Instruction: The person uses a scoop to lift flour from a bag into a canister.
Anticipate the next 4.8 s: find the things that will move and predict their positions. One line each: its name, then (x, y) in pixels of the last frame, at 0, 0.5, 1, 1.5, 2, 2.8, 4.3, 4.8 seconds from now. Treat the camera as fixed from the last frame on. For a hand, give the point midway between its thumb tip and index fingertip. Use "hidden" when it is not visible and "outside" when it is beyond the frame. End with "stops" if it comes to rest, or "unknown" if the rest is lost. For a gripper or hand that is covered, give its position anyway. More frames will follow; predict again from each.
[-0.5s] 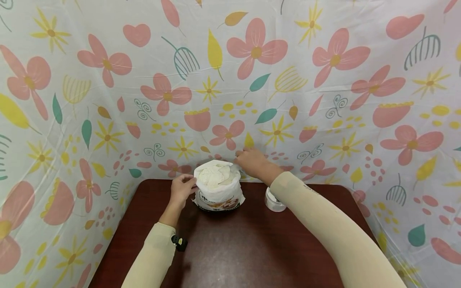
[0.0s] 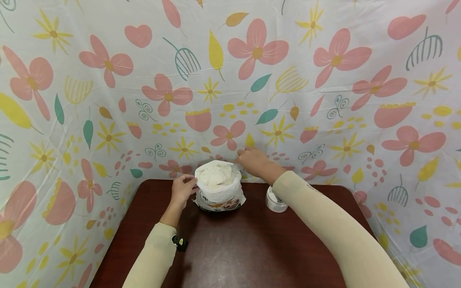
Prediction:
clear plastic scoop: (229, 172) (231, 171) (232, 169) (231, 171) (231, 172) (236, 170) (282, 180) (292, 187)
right hand: (247, 166) (252, 164) (256, 166) (256, 170) (256, 174) (261, 174) (310, 188) (321, 193)

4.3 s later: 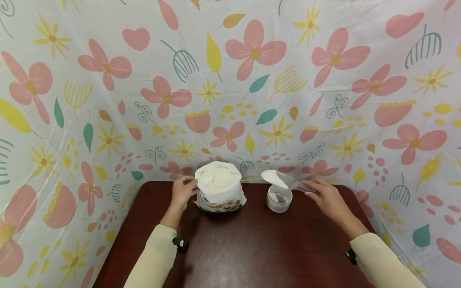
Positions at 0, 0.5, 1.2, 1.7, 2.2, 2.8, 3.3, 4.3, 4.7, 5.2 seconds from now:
clear plastic scoop: (282, 181) (293, 187) (296, 192) (293, 192) stops
right hand: (310, 188) (322, 193) (323, 194) (319, 191) (315, 188) (313, 186) (311, 184) (310, 180) stops

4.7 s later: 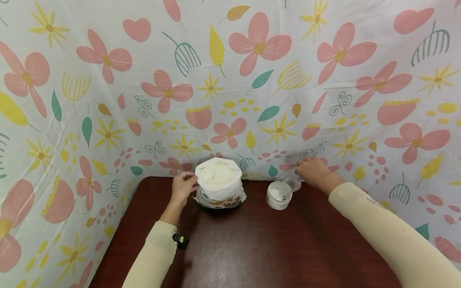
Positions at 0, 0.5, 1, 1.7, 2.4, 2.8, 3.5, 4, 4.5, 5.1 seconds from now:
clear plastic scoop: (291, 185) (292, 186) (294, 189) (294, 191) (293, 194) (293, 185) (284, 171) (274, 167) (261, 168) (241, 168)
right hand: (310, 176) (312, 178) (317, 185) (321, 195) (318, 203) (320, 196) (313, 180) (305, 172) (291, 168) (273, 164)

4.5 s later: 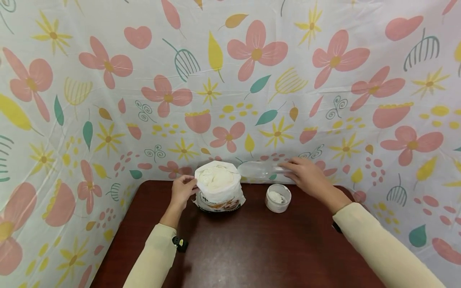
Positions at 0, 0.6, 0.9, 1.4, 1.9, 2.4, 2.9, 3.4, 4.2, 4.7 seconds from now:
clear plastic scoop: (260, 170) (240, 171) (236, 171) (231, 171) (228, 173) (225, 174) (222, 175) (218, 176) (217, 177) (222, 177)
right hand: (289, 170) (271, 166) (265, 165) (256, 165) (249, 165) (245, 167) (243, 169) (239, 172) (239, 174) (245, 173)

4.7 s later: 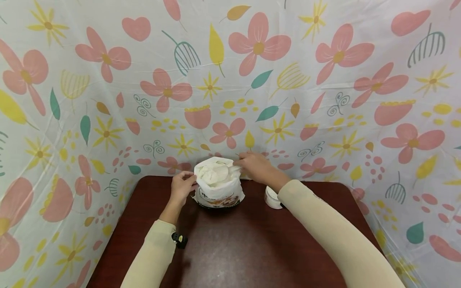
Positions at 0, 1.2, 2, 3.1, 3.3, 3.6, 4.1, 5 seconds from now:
clear plastic scoop: (222, 173) (228, 172) (228, 171) (248, 167) (257, 168) (268, 170) (284, 180) (293, 189)
right hand: (244, 169) (251, 174) (251, 174) (278, 172) (285, 173) (297, 178) (313, 186) (319, 190)

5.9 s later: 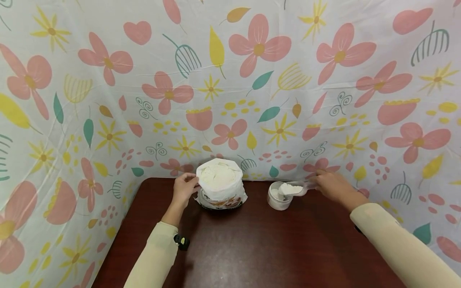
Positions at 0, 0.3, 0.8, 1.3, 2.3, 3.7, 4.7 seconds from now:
clear plastic scoop: (297, 188) (297, 187) (295, 187) (294, 186) (295, 184) (293, 190) (290, 179)
right hand: (319, 186) (317, 183) (316, 180) (314, 178) (316, 175) (321, 196) (316, 190)

